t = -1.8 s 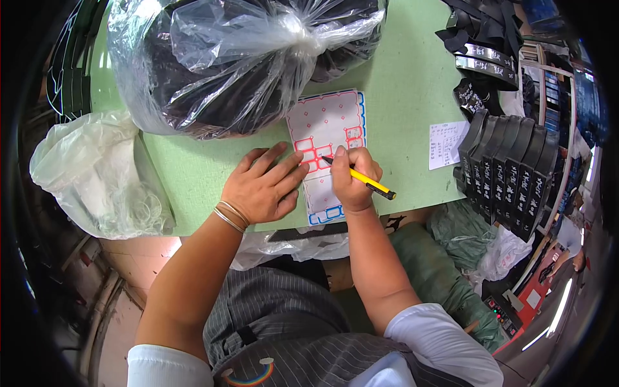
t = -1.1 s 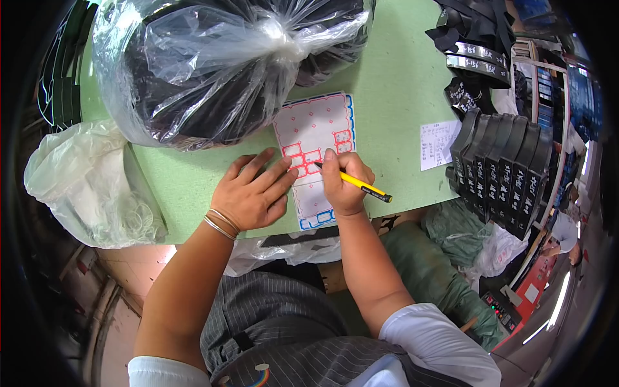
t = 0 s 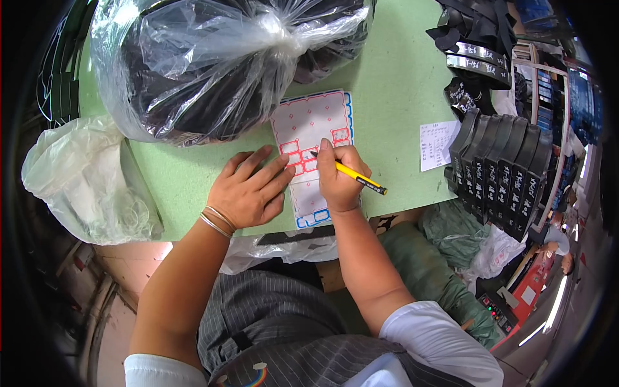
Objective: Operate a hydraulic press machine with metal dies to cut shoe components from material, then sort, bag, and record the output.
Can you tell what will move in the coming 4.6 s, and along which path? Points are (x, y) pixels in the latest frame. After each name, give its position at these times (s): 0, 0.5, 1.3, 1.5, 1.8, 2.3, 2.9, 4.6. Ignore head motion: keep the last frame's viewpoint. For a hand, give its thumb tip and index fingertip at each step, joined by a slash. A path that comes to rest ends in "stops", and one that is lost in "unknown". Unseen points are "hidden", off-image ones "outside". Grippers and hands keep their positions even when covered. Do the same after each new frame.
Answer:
yellow pen: (351, 174) (353, 175) (355, 176) (351, 175) (352, 175) (375, 166) (391, 185) (350, 180)

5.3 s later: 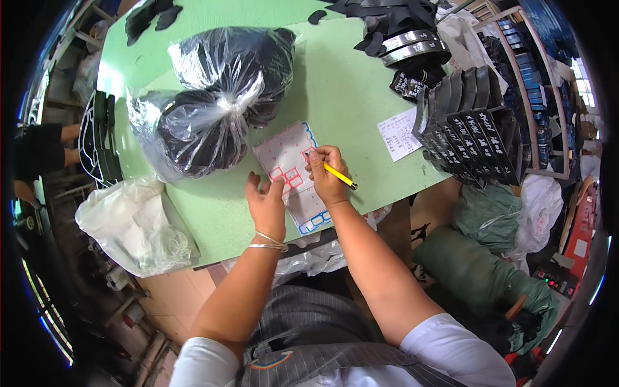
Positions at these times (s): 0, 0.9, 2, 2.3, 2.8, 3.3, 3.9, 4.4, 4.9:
yellow pen: (334, 172) (374, 175) stops
red and blue label sheets: (293, 177) (315, 182) (320, 175) (310, 189) (314, 179) (312, 175) (304, 174) stops
clear bag of black shoe pieces: (215, 104) (215, 104) (215, 104) (215, 104) (215, 104) (215, 104) (206, 89) (227, 32) (518, 365)
left hand: (277, 179)/(253, 166) (299, 188)/(304, 174) (309, 189)/(309, 186) (295, 187)/(298, 183) (299, 180)/(305, 178) (294, 176)/(295, 181) (242, 115)/(216, 75) (164, 66)/(162, 48) (417, 315)/(448, 329)
right hand: (311, 153)/(317, 153) (321, 200)/(324, 178) (327, 204)/(329, 201) (320, 205)/(318, 199) (321, 208)/(314, 194) (319, 208)/(319, 203) (357, 261)/(359, 254) (435, 282)/(436, 279) (485, 350)/(502, 322)

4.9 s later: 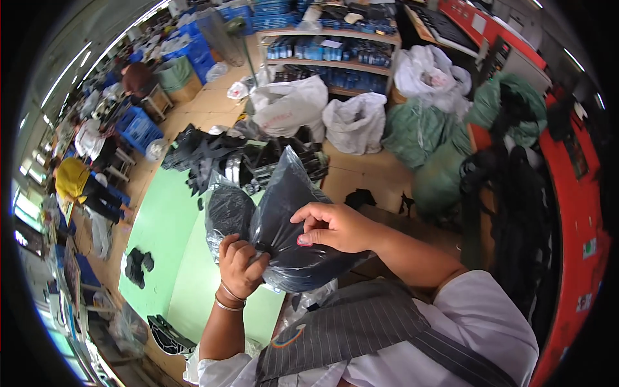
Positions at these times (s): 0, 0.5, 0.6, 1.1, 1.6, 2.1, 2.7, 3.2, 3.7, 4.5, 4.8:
clear bag of black shoe pieces: (280, 232) (396, 225) (416, 215) (435, 203) (406, 104) (362, 87) (328, 86) (233, 95) (245, 120) (219, 117) (214, 110)
large knotted bag of black pieces: hidden hidden hidden hidden (261, 145) (261, 145) (261, 145) (261, 145) (261, 145) (246, 127) (235, 121)
white woven sack: hidden hidden hidden hidden (224, 151) (224, 151) (224, 151) (224, 151) (224, 151) (216, 155) (210, 153)
left hand: (262, 262)/(267, 255) (375, 257)/(390, 252) (383, 250)/(401, 246) (403, 207)/(407, 197) (409, 123)/(400, 121) (386, 91)/(380, 91) (313, 124)/(313, 126) (292, 150)/(293, 153) (288, 149)/(290, 150) (227, 160)/(230, 159) (221, 160)/(222, 158)
right hand: (303, 241)/(298, 224) (407, 250)/(412, 232) (419, 246)/(425, 225) (473, 203)/(478, 190) (410, 146)/(412, 120) (381, 94)/(379, 80) (333, 90)/(328, 88) (245, 100)/(245, 101) (259, 127)/(255, 124) (236, 117)/(236, 117) (229, 109)/(228, 109)

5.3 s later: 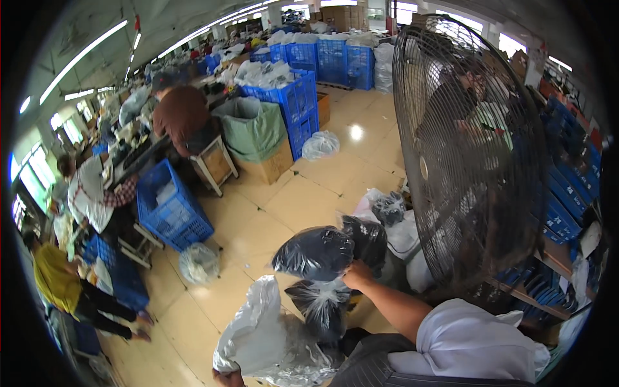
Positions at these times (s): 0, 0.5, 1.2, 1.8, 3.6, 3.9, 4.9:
clear bag of black shoe pieces: (324, 252) (340, 184) (379, 140) (392, 94) (445, 86) (444, 90) (435, 64)
large knotted bag of black pieces: (321, 305) (309, 244) (324, 158) (363, 116) (430, 104) (432, 105) (427, 74)
white woven sack: (266, 339) (215, 254) (258, 123) (321, 74) (392, 51) (406, 54) (401, 59)
left hand: (215, 364)/(216, 360) (208, 267)/(213, 264) (254, 125)/(259, 120) (324, 79)/(327, 76) (399, 56)/(401, 55) (409, 54)/(410, 54) (394, 64)/(394, 65)
right hand: (342, 277)/(342, 269) (326, 207)/(337, 208) (355, 146)/(357, 153) (371, 104)/(374, 110) (440, 88)/(441, 90) (441, 89)/(443, 91) (433, 65)/(434, 67)

